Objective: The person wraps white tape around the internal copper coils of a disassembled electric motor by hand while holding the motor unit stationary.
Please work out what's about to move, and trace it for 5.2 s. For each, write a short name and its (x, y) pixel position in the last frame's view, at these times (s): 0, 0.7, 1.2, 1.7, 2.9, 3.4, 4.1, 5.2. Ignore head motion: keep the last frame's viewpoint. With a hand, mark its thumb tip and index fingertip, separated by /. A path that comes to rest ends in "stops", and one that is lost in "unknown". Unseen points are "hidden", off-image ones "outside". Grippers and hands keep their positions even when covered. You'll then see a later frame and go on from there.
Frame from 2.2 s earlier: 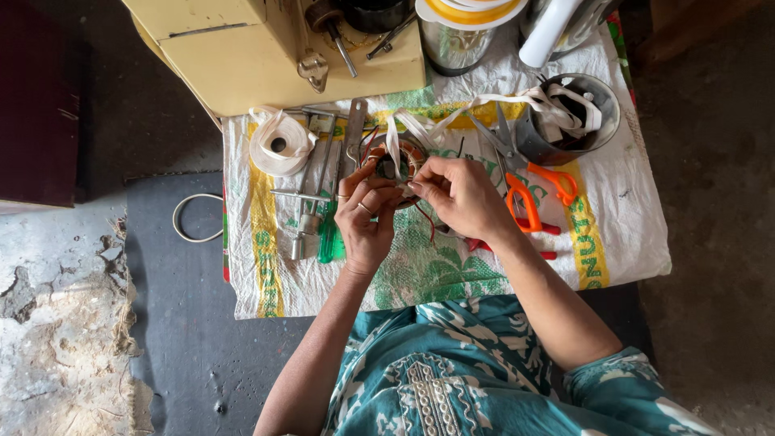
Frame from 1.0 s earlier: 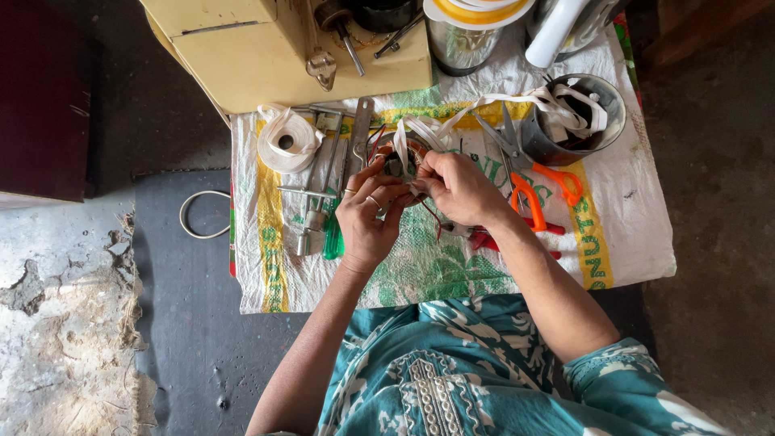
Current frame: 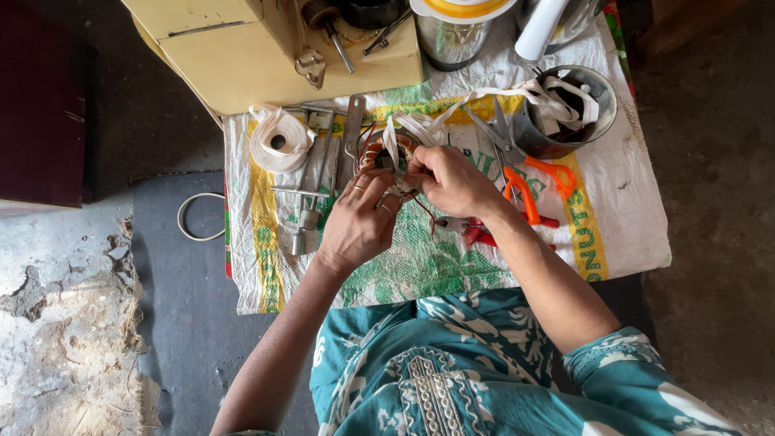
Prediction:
long white cloth tape strip: (407, 125) (408, 126) (406, 123) (404, 126) (402, 128) (401, 126) (409, 191) (394, 163)
left hand: (397, 206)/(397, 199) (394, 192)/(403, 176) (382, 198)/(401, 175) (382, 194)/(400, 177) (386, 197)/(398, 182) (376, 201)/(396, 187) (378, 197)/(394, 189) (402, 206)/(400, 188)
right hand: (419, 182)/(417, 179) (413, 183)/(419, 182) (418, 184)/(418, 181) (406, 191)/(414, 193) (411, 198)/(414, 202) (412, 178)/(415, 178) (395, 169)/(389, 164) (383, 155)/(391, 145)

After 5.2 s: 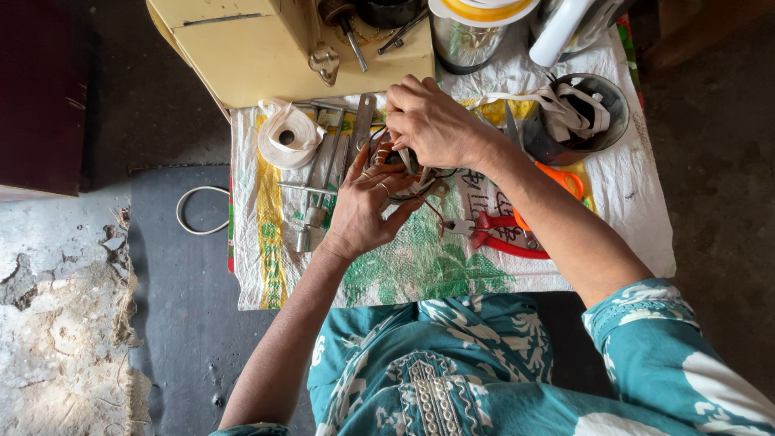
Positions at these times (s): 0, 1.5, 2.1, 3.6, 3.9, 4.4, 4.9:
right hand: (395, 149)/(404, 139) (396, 144)/(405, 141) (396, 146)/(405, 142) (403, 165)/(397, 160) (399, 160)/(398, 155) (398, 161)/(398, 159) (434, 187)/(437, 174)

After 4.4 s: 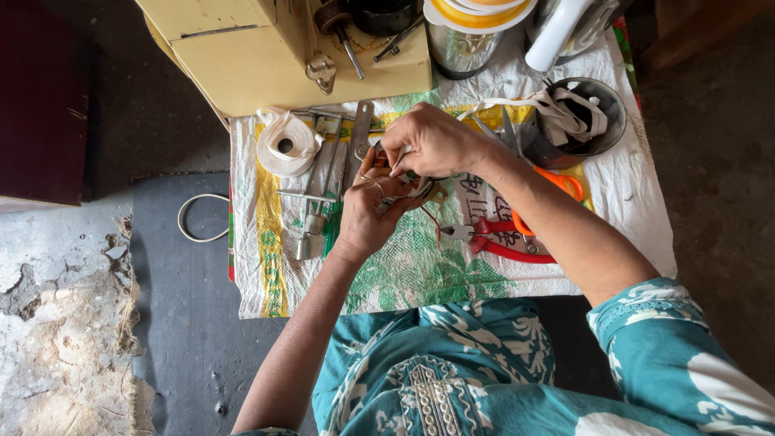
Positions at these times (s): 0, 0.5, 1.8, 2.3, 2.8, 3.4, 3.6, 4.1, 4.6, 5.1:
long white cloth tape strip: (401, 157) (412, 167) (401, 165) (402, 165) (402, 167) (401, 168) (398, 168) (414, 133) (398, 156) (399, 156)
right hand: (396, 166)/(397, 164) (432, 191)/(435, 178) (434, 180)/(418, 184) (431, 182)/(415, 180) (435, 186)/(420, 182) (428, 184)/(421, 183) (427, 183)/(424, 183) (414, 154)/(410, 137) (396, 141)/(403, 139) (382, 128)/(376, 123)

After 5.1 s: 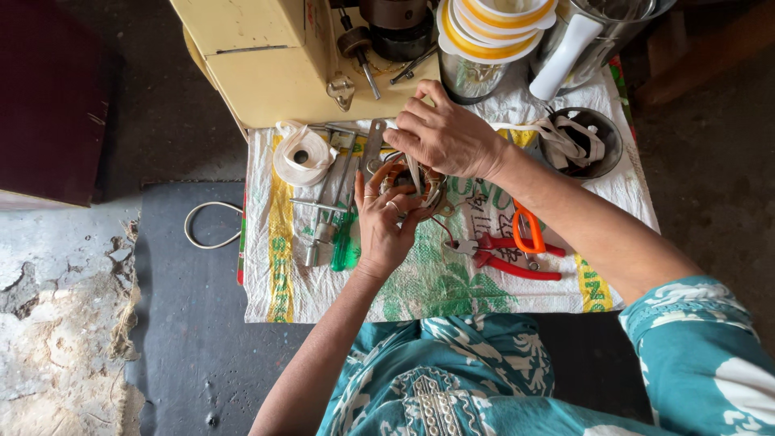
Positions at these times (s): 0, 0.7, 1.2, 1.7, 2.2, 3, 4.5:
long white cloth tape strip: (413, 170) (391, 120) (385, 159) (393, 167) (392, 168) (391, 169) (395, 163)
left hand: (427, 209)/(421, 203) (426, 210)/(420, 205) (424, 207)/(418, 202) (422, 206)/(419, 200) (418, 208)/(418, 199) (425, 210)/(414, 205) (411, 208)/(414, 193)
right hand: (399, 142)/(393, 137) (380, 101)/(373, 82) (403, 182)/(418, 178) (409, 177)/(406, 172) (414, 208)/(413, 188) (406, 189)/(416, 177) (412, 183)/(431, 178)

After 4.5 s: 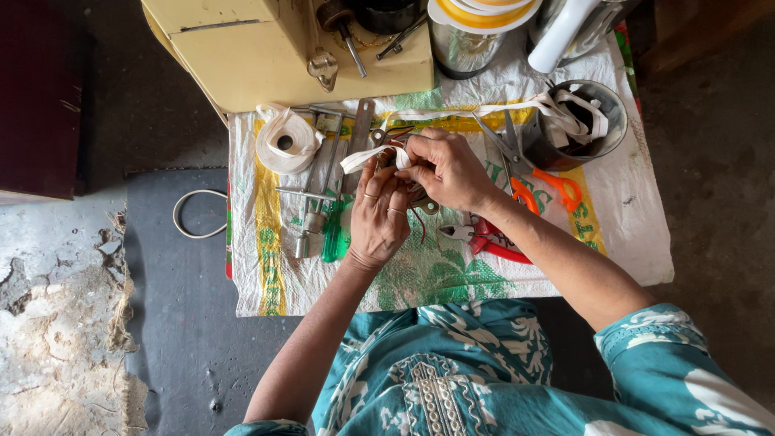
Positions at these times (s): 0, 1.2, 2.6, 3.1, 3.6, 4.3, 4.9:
left hand: (401, 197)/(404, 181) (405, 196)/(402, 195) (410, 186)/(409, 175) (402, 179)/(404, 169) (405, 175)/(402, 170) (396, 170)/(393, 173) (397, 167)/(395, 168)
right hand: (401, 171)/(420, 165) (402, 170)/(416, 169) (409, 175)/(413, 169) (415, 189)/(411, 171) (411, 189)/(409, 170) (421, 178)/(413, 169) (407, 188)/(415, 177)

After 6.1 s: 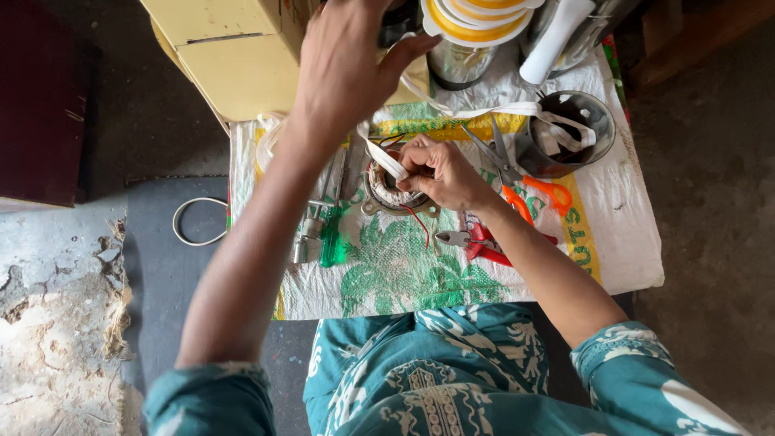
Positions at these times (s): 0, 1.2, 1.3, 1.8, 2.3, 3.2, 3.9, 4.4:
long white cloth tape strip: (375, 148) (387, 141) (388, 141) (392, 152) (397, 159) (552, 208) (449, 146) (445, 148)
left hand: (405, 69)/(380, 13) (405, 203)/(401, 196) (405, 202)/(401, 195) (403, 201)/(406, 190) (401, 201)/(406, 197) (402, 193)/(405, 193) stops
right hand: (401, 191)/(406, 181) (402, 184)/(423, 181) (401, 187)/(418, 184) (409, 209)/(409, 197) (418, 221)/(422, 214) (666, 271)/(599, 260) (417, 204)/(427, 207) (416, 198)/(419, 209)

